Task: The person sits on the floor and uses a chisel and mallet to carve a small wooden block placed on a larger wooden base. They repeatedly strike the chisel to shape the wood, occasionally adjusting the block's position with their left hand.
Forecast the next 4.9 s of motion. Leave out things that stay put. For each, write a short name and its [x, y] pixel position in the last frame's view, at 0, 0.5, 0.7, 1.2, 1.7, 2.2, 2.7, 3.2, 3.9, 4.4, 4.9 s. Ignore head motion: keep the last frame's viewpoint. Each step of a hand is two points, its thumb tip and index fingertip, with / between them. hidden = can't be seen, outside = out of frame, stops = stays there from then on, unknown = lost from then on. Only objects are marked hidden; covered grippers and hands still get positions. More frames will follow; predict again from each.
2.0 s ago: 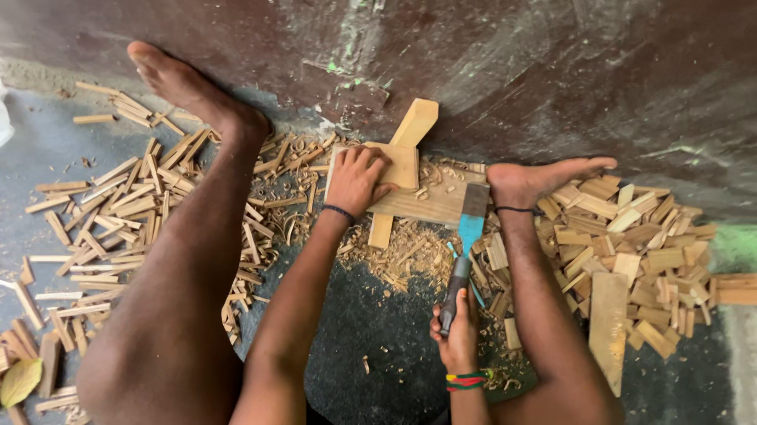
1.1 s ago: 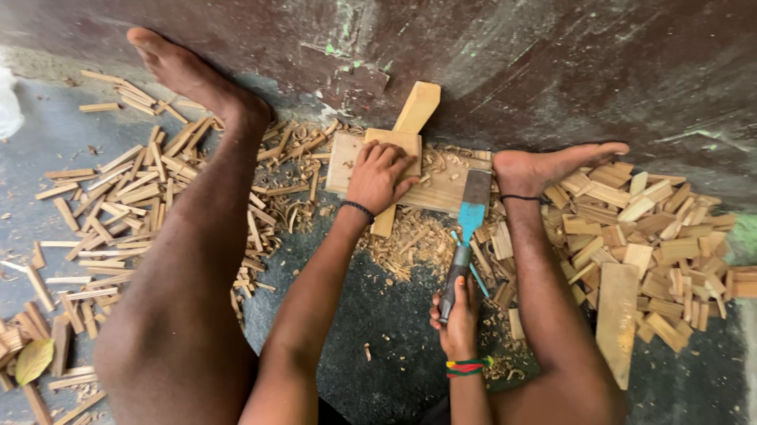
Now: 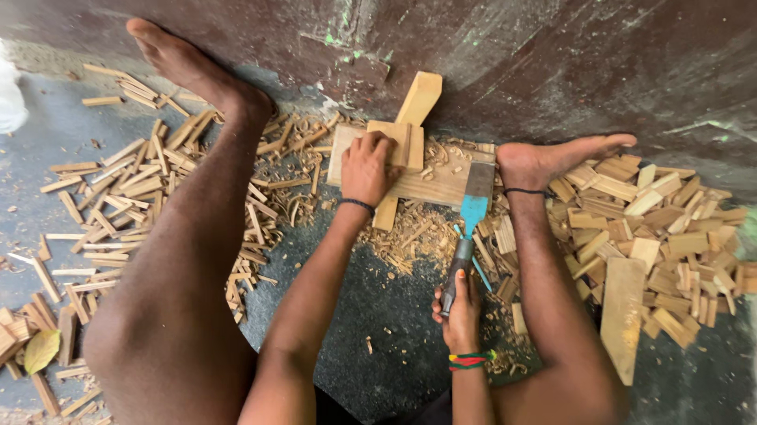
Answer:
chisel with blue blade and dark handle: [466, 237] [467, 259] [440, 261] [424, 258] [418, 255] [405, 247] [404, 215] [435, 254] [458, 261] stops
left hand: [400, 172]/[392, 144] [449, 211]/[435, 156] [483, 268]/[480, 238] [466, 252]/[444, 246] [459, 245]/[438, 242] [446, 233]/[435, 234] [446, 205]/[434, 199] [475, 248]/[457, 241] [394, 172]/[397, 151] [396, 175]/[397, 157] [403, 170]/[404, 152]
right hand: [461, 273]/[453, 271] [463, 312]/[472, 283] [458, 312]/[450, 284] [445, 308]/[436, 285] [438, 305]/[429, 283] [412, 292]/[405, 275] [419, 260]/[401, 265] [445, 301]/[431, 290] [454, 299]/[453, 280] [448, 300]/[448, 284] [445, 298]/[439, 288]

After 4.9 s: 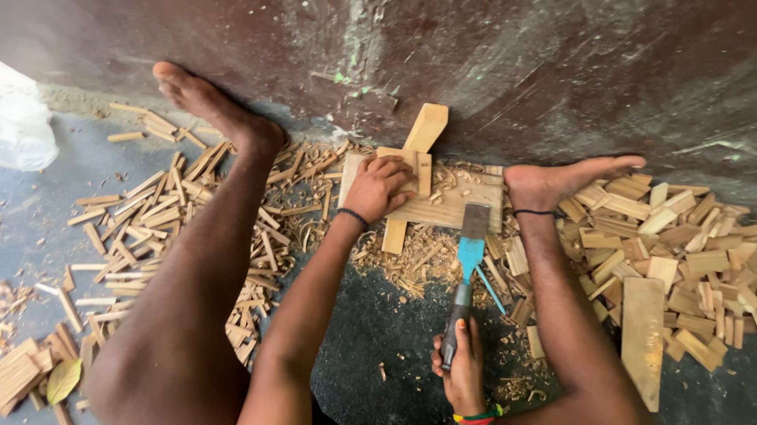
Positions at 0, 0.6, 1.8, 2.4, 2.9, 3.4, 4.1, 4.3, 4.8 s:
chisel with blue blade and dark handle: [466, 281] [466, 282] [431, 281] [420, 279] [433, 278] [423, 261] [430, 231] [442, 256] [428, 272]
left hand: [411, 196]/[411, 178] [409, 196]/[410, 171] [474, 268]/[448, 268] [465, 266]/[443, 267] [472, 260]/[463, 261] [465, 253]/[445, 253] [477, 230]/[459, 218] [495, 254]/[477, 245] [468, 259]/[458, 255]
right hand: [459, 322]/[453, 311] [463, 324]/[454, 318] [451, 331]/[431, 342] [428, 332]/[416, 333] [452, 324]/[431, 324] [428, 311]/[411, 312] [444, 269]/[422, 276] [456, 300]/[431, 297] [442, 318]/[423, 314]

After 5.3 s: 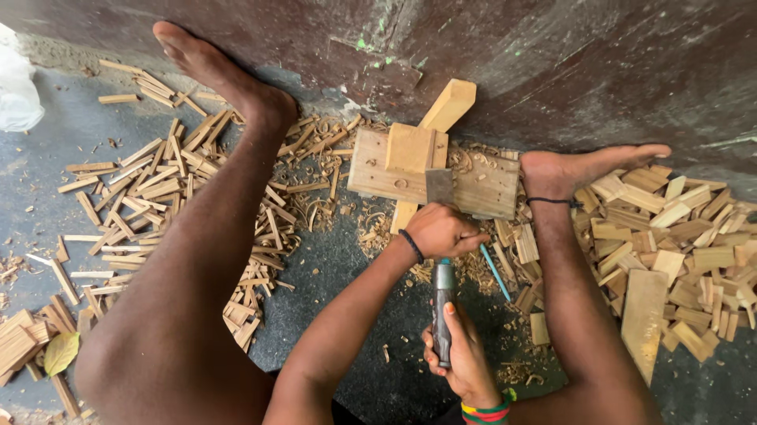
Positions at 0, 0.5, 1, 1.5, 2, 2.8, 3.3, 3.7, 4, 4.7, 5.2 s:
chisel with blue blade and dark handle: [444, 260] [440, 254] [443, 216] [474, 251] [447, 248] [504, 235] [505, 259] [509, 257] [487, 261] [462, 266] [452, 268]
left hand: [487, 243]/[469, 243] [479, 240]/[476, 237] [481, 204]/[468, 202] [512, 250]/[496, 241] [494, 240]/[482, 233] [436, 194]/[429, 182] [431, 179]/[437, 153] [430, 175]/[428, 154] [430, 178]/[423, 156] [469, 218]/[462, 167] [501, 267]/[481, 251]
right hand: [452, 307]/[434, 306] [441, 302]/[424, 303] [446, 258]/[427, 274] [479, 292]/[451, 290] [459, 292]/[434, 295] [505, 273]/[472, 268] [503, 299]/[478, 294] [505, 300]/[480, 295] [485, 306]/[462, 302] [470, 314]/[446, 310] [468, 316]/[438, 314]

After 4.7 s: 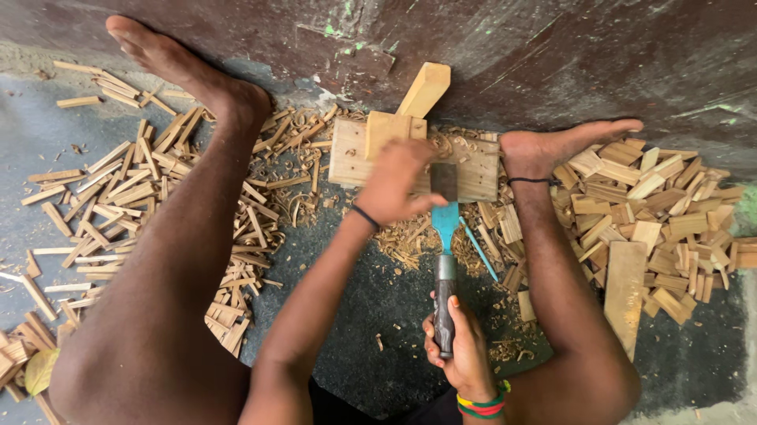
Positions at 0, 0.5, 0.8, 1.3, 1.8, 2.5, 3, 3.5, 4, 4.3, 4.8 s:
chisel with blue blade and dark handle: [446, 251] [435, 253] [432, 252] [426, 245] [418, 184] [440, 249] [431, 240] [429, 236] [426, 240] [427, 245] [427, 192]
left hand: [447, 202]/[438, 152] [483, 249]/[463, 235] [481, 243]/[457, 235] [473, 228]/[450, 228] [481, 171]/[459, 163] [480, 248]/[454, 235] [469, 227]/[462, 226] [470, 221]/[449, 222] [469, 226]/[447, 226] [468, 226]/[447, 227] [459, 187]/[439, 186]
right hand: [456, 298]/[433, 296] [454, 300]/[425, 300] [453, 300]/[425, 300] [434, 294]/[415, 299] [425, 227]/[407, 251] [454, 296]/[434, 299] [445, 285]/[424, 291] [443, 280]/[421, 287] [442, 286]/[420, 292] [439, 287]/[419, 294] [426, 241]/[411, 254]

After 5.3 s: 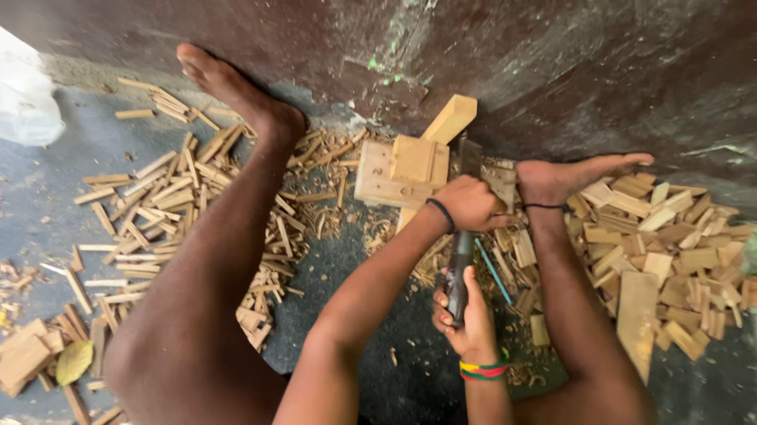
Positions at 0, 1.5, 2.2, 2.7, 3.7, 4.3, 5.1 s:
chisel with blue blade and dark handle: [465, 230] [440, 241] [444, 233] [442, 238] [463, 239] [490, 266] [475, 259]
left hand: [508, 219]/[491, 213] [479, 227]/[459, 226] [487, 219]/[469, 218] [482, 221]/[467, 220] [488, 226]/[476, 220] [429, 194]/[428, 165] [433, 182]/[425, 155]
right hand: [470, 267]/[441, 272] [441, 278]/[423, 288] [452, 270]/[428, 277] [448, 278]/[427, 288] [470, 272]/[443, 279] [476, 306]/[467, 304] [465, 305]/[454, 300]

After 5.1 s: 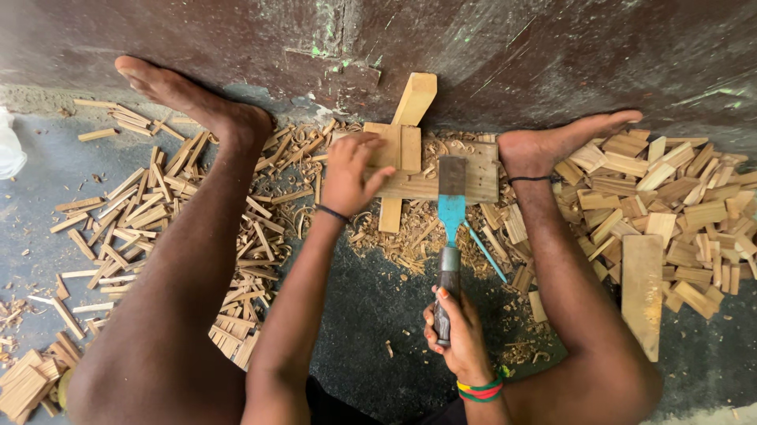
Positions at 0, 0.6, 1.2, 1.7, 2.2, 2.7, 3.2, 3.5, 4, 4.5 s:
chisel with blue blade and dark handle: [451, 244] [420, 248] [415, 205] [428, 222] [456, 234] [455, 235] [456, 233] [458, 234] [456, 238] [463, 240]
small thin wooden strip: [403, 148] [403, 148] [403, 148] [403, 148] [406, 141] [454, 154] outside outside outside hidden
left hand: [395, 170]/[384, 142] [457, 233]/[443, 230] [451, 187]/[431, 192] [445, 206]/[429, 202] [406, 163]/[387, 150] [419, 166]/[408, 153] outside outside outside [29, 264]/[66, 250]
right hand: [443, 293]/[434, 289] [424, 296]/[411, 301] [417, 254]/[406, 265] [431, 265]/[421, 271] [433, 276]/[435, 276] [435, 269]/[436, 271] [439, 268]/[439, 266] [437, 266]/[440, 267] [436, 266]/[440, 268] [440, 272]/[445, 271]

